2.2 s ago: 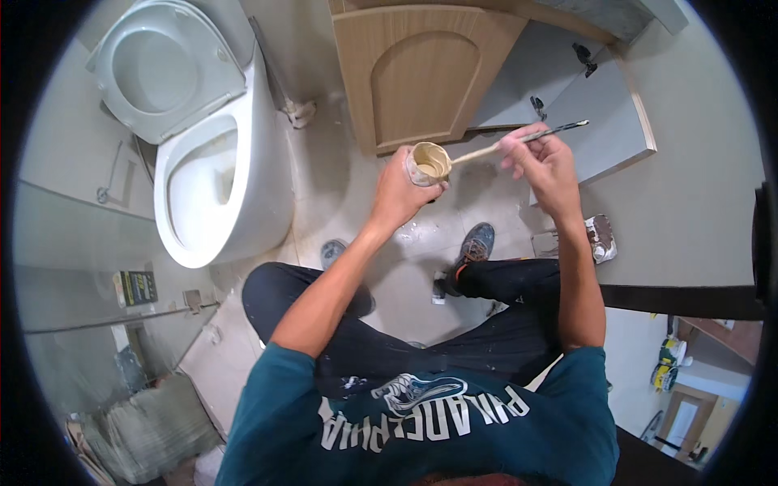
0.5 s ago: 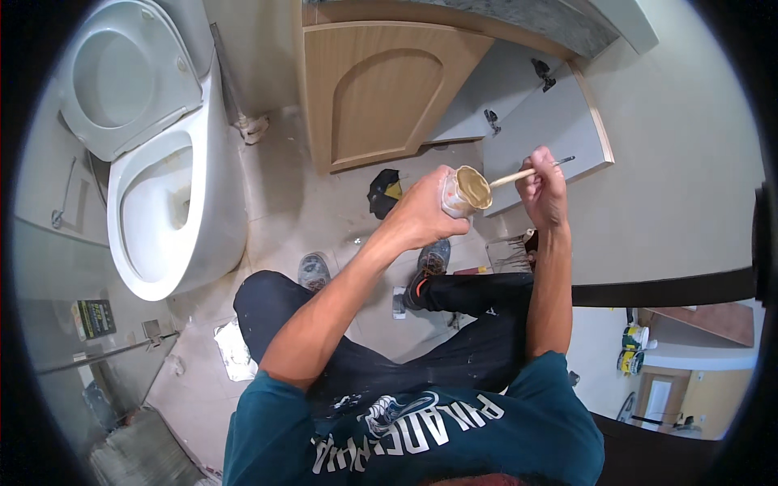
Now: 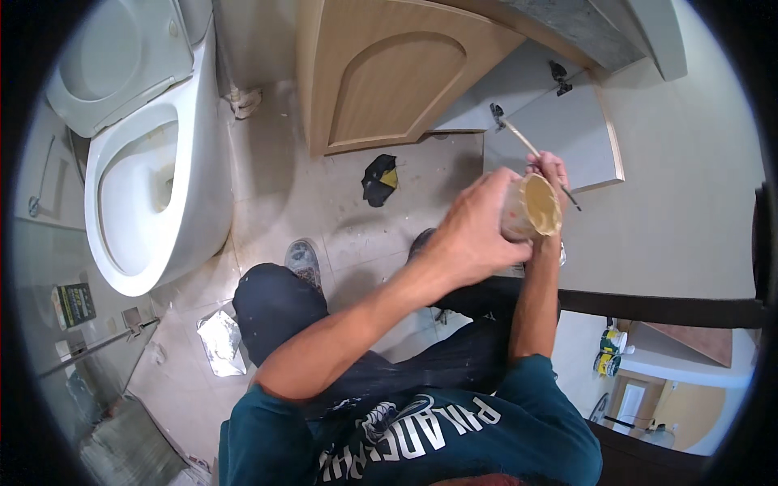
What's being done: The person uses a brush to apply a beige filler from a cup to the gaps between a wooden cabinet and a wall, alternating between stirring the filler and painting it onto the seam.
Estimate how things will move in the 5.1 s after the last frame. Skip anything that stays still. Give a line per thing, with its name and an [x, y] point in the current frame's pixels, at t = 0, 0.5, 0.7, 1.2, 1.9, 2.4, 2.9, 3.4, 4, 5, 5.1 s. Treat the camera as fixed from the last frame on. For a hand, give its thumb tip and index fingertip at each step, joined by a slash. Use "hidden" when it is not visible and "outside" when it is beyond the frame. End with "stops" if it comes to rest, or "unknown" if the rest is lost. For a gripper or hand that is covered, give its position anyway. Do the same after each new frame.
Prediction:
small cup of beige filler: [531, 208] [584, 233] [585, 219] [613, 231] [608, 228] stops
thin long-handled paintbrush: [540, 159] [452, 153] [451, 148] [438, 146] stops
left hand: [524, 238]/[514, 186] [570, 268]/[560, 197] [567, 255]/[554, 195] [587, 265]/[581, 205] [581, 264]/[572, 201] stops
right hand: [542, 154]/[534, 153] [448, 145]/[448, 143] [447, 140]/[445, 137] [433, 143]/[433, 136] stops

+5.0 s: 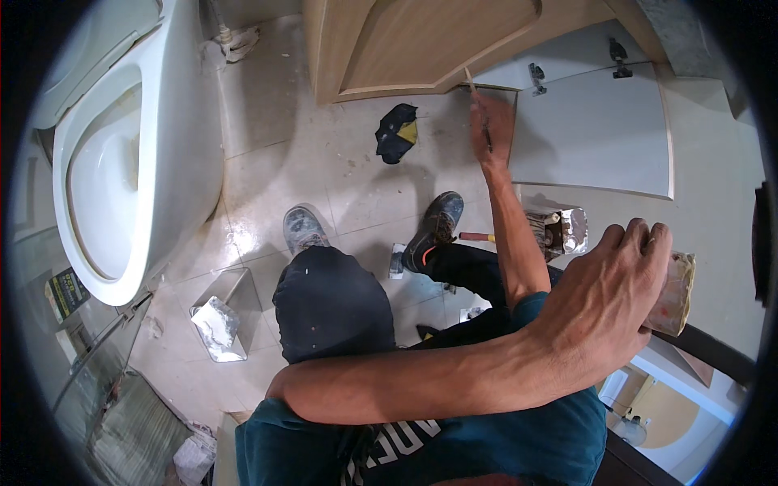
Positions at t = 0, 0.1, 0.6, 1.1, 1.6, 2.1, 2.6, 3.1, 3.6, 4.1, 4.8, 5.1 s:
thin long-handled paintbrush: [480, 109] [477, 109] [482, 107] [488, 105] [492, 104] [492, 103] [488, 104] [488, 105] [491, 102] [492, 104] [505, 101] [509, 99]
right hand: [475, 106]/[476, 94] [473, 107]/[474, 94] [477, 104]/[477, 91] [482, 101]/[482, 89] [484, 101]/[486, 88] [485, 100]/[487, 88] [483, 101]/[484, 90] [484, 101]/[484, 89] [485, 100]/[487, 89] [487, 99]/[489, 89] [497, 98]/[499, 87] [501, 93]/[503, 81]

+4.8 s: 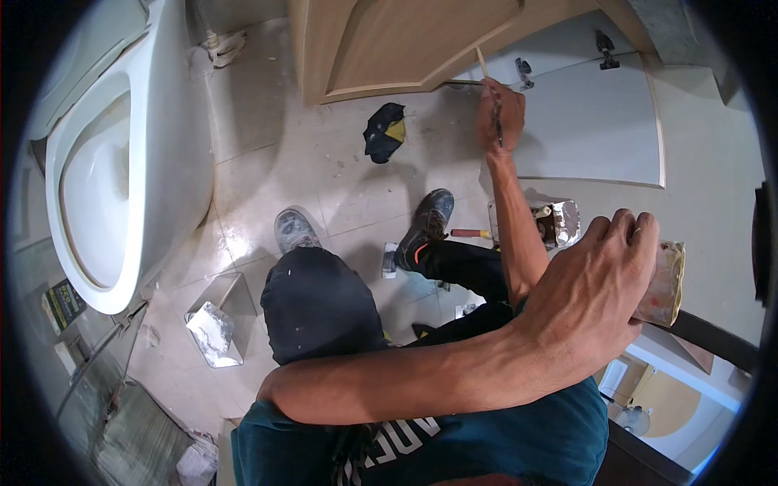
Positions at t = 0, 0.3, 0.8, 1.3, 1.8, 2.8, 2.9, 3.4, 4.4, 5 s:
small cup of beige filler: [663, 283] [660, 283] [658, 281] [659, 283] [660, 283] [659, 283] [659, 284] [659, 282] [609, 237] [512, 203]
thin long-handled paintbrush: [492, 96] [496, 94] [505, 89] [513, 88] [516, 87] [539, 82] [531, 81] [534, 78] [663, 151] [633, 255]
left hand: [621, 314]/[635, 241] [621, 314]/[633, 239] [621, 311]/[632, 239] [622, 314]/[633, 237] [620, 312]/[634, 240] [622, 309]/[633, 241] [622, 312]/[634, 242] [622, 309]/[634, 242] [589, 258]/[599, 199] [508, 224]/[529, 171]
right hand: [484, 93]/[486, 82] [488, 88]/[489, 77] [499, 82]/[501, 71] [504, 79]/[506, 69] [507, 79]/[508, 68] [527, 71]/[530, 60] [526, 74]/[527, 62] [530, 70]/[531, 57] [657, 144]/[656, 133] [597, 248]/[626, 247]

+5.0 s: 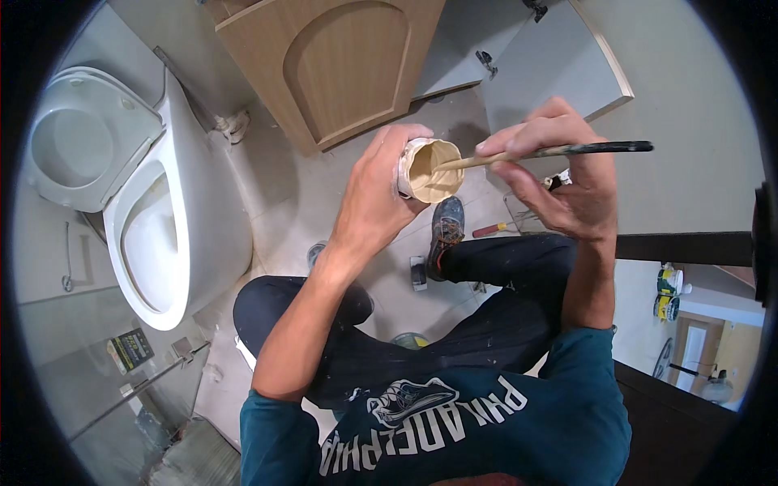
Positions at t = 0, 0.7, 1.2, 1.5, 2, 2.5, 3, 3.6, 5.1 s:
small cup of beige filler: [430, 169] [431, 170] [421, 164] [422, 165] [418, 164] [413, 161] [429, 148] [569, 149] [563, 167]
thin long-handled paintbrush: [541, 153] [515, 157] [522, 147] [511, 150] [493, 148] [505, 142] [588, 78] [443, 126] [407, 133]
left hand: [441, 188]/[429, 135] [431, 185]/[425, 140] [421, 184]/[411, 135] [412, 182]/[409, 134] [405, 182]/[405, 137] [400, 181]/[397, 133] [424, 178]/[411, 128] [566, 184]/[549, 122] [529, 175]/[517, 123]
right hand: [501, 167]/[508, 145] [482, 174]/[473, 158] [492, 166]/[487, 150] [479, 163]/[471, 146] [466, 164]/[465, 147] [479, 155]/[480, 142] [586, 81]/[586, 80] [442, 121]/[439, 118] [406, 136]/[400, 126]

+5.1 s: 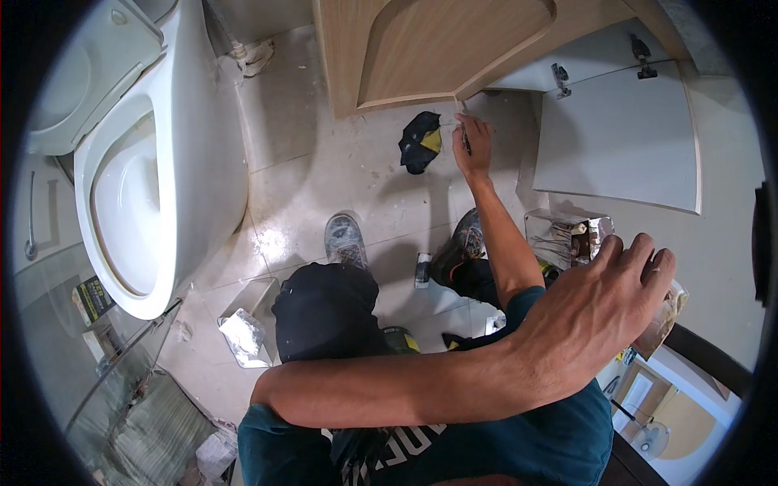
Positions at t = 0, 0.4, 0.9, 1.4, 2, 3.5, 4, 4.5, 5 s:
left hand: [627, 298]/[648, 255] [626, 298]/[647, 254] [623, 301]/[645, 252] [623, 305]/[646, 254] [622, 301]/[642, 255] [622, 303]/[635, 261] stops

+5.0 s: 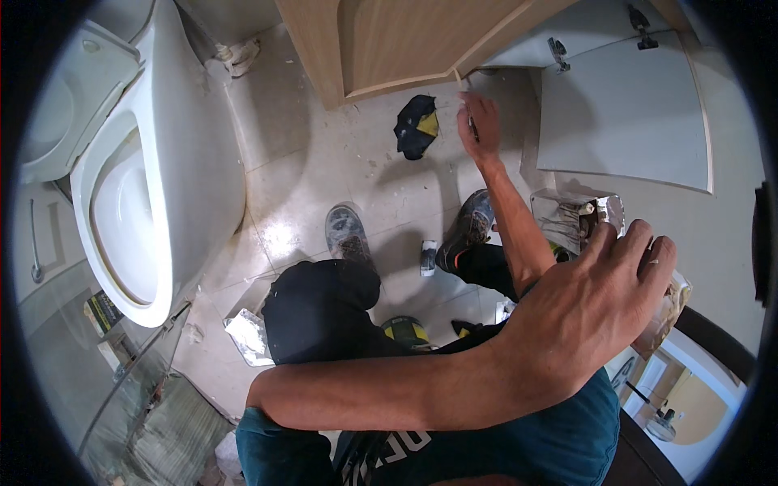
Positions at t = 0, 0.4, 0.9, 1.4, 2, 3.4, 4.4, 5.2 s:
right hand: [463, 108]/[461, 94] [462, 112]/[459, 98] [461, 111]/[459, 98] [468, 109]/[464, 95] [471, 104]/[468, 92] [474, 104]/[471, 90] stops

